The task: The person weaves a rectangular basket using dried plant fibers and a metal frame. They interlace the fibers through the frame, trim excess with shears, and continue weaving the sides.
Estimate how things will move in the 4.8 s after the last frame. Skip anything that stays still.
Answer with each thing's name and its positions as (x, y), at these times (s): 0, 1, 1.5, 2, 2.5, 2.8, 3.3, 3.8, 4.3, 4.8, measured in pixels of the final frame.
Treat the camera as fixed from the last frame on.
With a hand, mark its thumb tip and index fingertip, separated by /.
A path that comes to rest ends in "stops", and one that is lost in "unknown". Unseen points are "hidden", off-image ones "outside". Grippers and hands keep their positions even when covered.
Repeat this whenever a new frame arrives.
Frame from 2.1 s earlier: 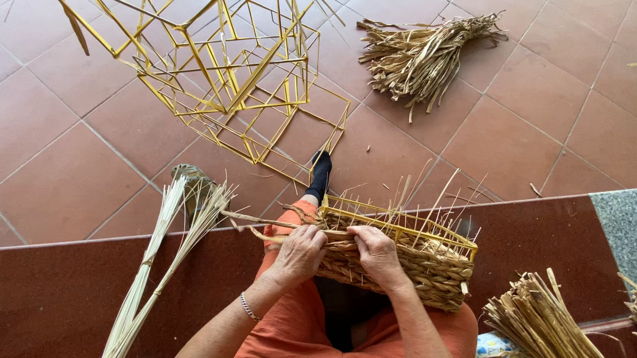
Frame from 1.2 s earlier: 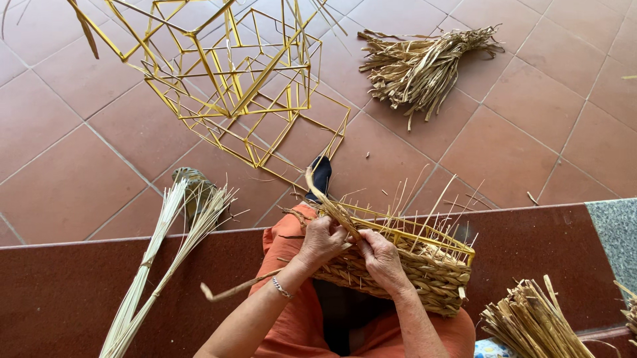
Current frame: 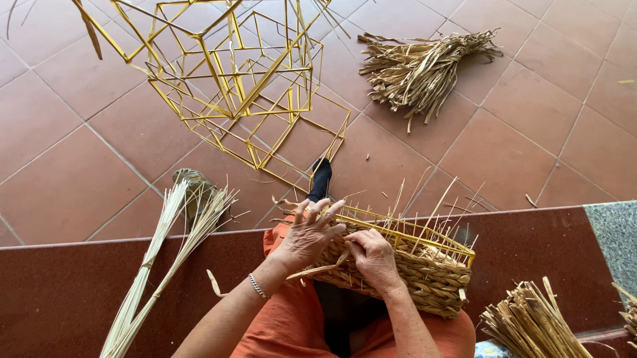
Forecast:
left hand: (329, 240)/(342, 225) (323, 274)/(317, 255) (332, 238)/(334, 234) (339, 244)/(341, 241) (314, 232)/(310, 228) (323, 245)/(312, 232) (300, 233)/(304, 223) (326, 224)/(329, 220) (334, 224)/(341, 224) (330, 216)/(333, 210)
right hand: (349, 243)/(349, 239) (346, 230)/(342, 229) (349, 236)/(345, 229) (347, 232)/(345, 225) (343, 228)/(345, 229) (344, 224)/(344, 221) (328, 246)/(326, 233) (338, 228)/(346, 214) (324, 236)/(336, 223) (335, 238)/(339, 229)

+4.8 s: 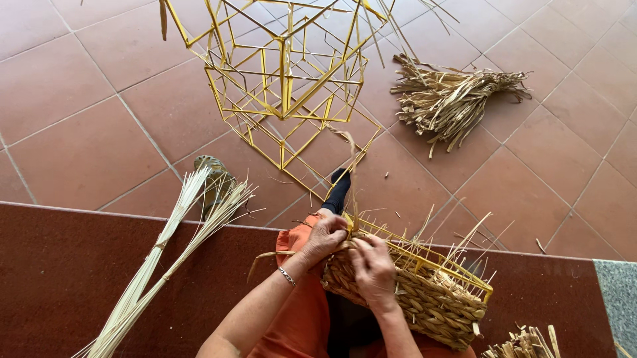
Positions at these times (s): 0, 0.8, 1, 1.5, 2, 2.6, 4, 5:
woven basket with yellow metal frame: (407, 283) (401, 273) (404, 273) (406, 274) (408, 278) (408, 278) (400, 264) (377, 297)
left hand: (348, 228)/(353, 223) (327, 218)/(328, 207) (340, 233)/(340, 224) (312, 217)/(308, 219) (259, 208)/(283, 223) (334, 249)/(330, 246) (333, 245)/(322, 218) (312, 343)/(315, 335)
right hand: (353, 251)/(356, 243) (424, 268)/(446, 257) (426, 270)/(450, 260) (427, 272)/(450, 259) (357, 242)/(356, 235) (353, 238)/(353, 235) (455, 260)/(474, 269) (419, 346)/(427, 328)

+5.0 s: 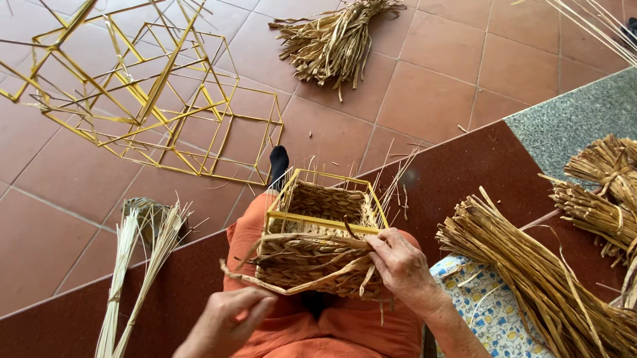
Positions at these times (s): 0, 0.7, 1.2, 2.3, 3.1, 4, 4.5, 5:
woven basket with yellow metal frame: (318, 237) (321, 237) (320, 234) (322, 233) stops
left hand: (270, 302)/(270, 294) (342, 269)/(345, 244) (358, 257)/(348, 258) (351, 255)/(362, 252) (362, 247)/(359, 246) (343, 253)/(347, 229) (347, 253)/(354, 240) (335, 247)/(323, 248)
right hand: (370, 257)/(369, 239) (372, 241)/(376, 239) (377, 244)/(374, 242) (371, 247)/(371, 239) (374, 253)/(371, 240) (368, 263)/(367, 248) (379, 232)/(381, 235) (373, 231)/(374, 230)

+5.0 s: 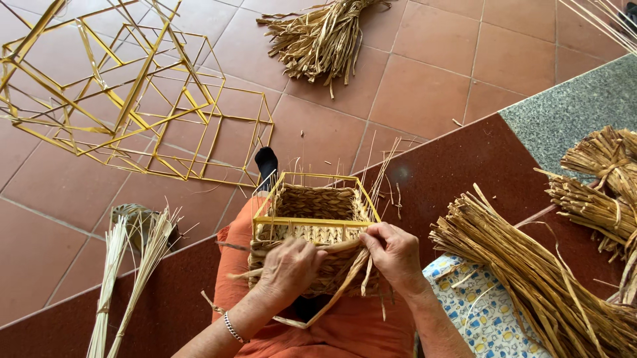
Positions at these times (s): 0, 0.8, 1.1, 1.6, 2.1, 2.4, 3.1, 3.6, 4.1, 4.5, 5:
left hand: (324, 253)/(312, 254) (333, 257)/(329, 250) (273, 240)/(279, 230) (315, 222)/(322, 211) (348, 273)/(359, 242) (325, 246)/(347, 236) (355, 244)/(361, 245) (302, 198)/(304, 192) (319, 203)/(319, 188) (343, 236)/(347, 241) (338, 231)/(338, 232)
right hand: (363, 235)/(365, 234) (349, 258)/(347, 237) (356, 246)/(358, 238) (358, 259)/(357, 248) (362, 264)/(358, 252) (349, 270)/(358, 258) (358, 269)/(360, 265) (361, 254)/(364, 242) (357, 257)/(360, 248) (344, 280)/(352, 270) (357, 299)/(365, 271)

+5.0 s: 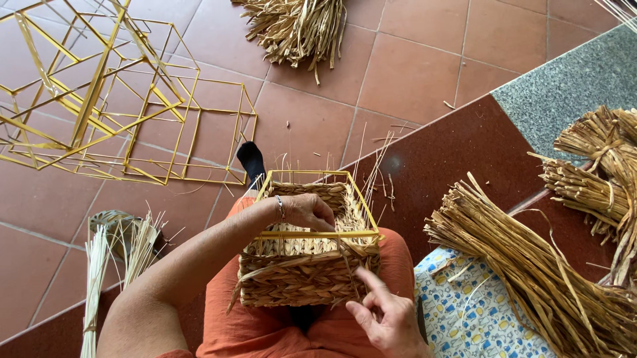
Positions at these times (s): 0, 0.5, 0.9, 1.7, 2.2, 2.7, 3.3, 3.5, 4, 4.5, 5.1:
woven basket with yellow metal frame: (309, 241) (308, 241) (309, 242) (297, 231) (301, 236) (297, 235) stops
large black-handled shears: (421, 320) (421, 320) (420, 355) (433, 341) (413, 302) (401, 295) (399, 285) (400, 280) (402, 278) (397, 274) (413, 282)
left hand: (330, 231)/(330, 231) (317, 240)/(318, 246) (282, 224)/(287, 206) (256, 256)/(229, 205) (345, 274)/(327, 243) (340, 260)/(331, 266) (337, 260)/(338, 273) (336, 260)/(336, 273) (335, 261)/(337, 272) (338, 266)/(338, 277) (335, 260)/(329, 258)
right hand: (353, 304)/(359, 274) outside/(395, 352) outside/(428, 346) (417, 332)/(428, 321) (438, 306)/(398, 302) (430, 288)/(386, 299) (425, 282)/(385, 287) (424, 276)/(389, 284) (430, 270)/(387, 280) (411, 270)/(381, 278) (444, 274)/(401, 281)

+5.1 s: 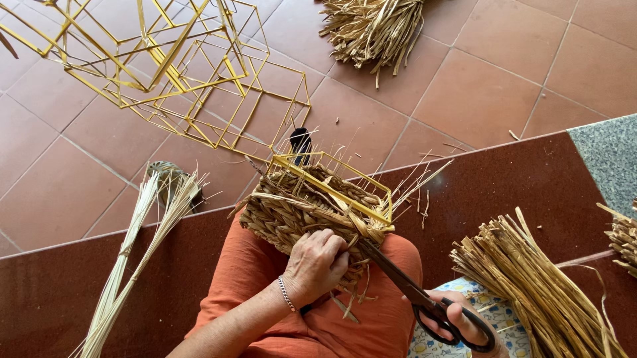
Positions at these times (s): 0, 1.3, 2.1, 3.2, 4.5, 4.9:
large black-handled shears: (422, 300) (435, 323) (397, 312) (393, 300) (423, 350) (429, 351)
left hand: (346, 253)/(340, 249) (366, 270)/(350, 259) (355, 267)/(345, 269) (337, 267)/(338, 271) (346, 302)/(344, 313) (355, 305)/(352, 320)
right hand: (457, 301)/(410, 298) (480, 333)/(420, 321) (424, 318)/(383, 317) (430, 301)/(380, 303) (455, 356)/(414, 348) (454, 357)/(418, 345)

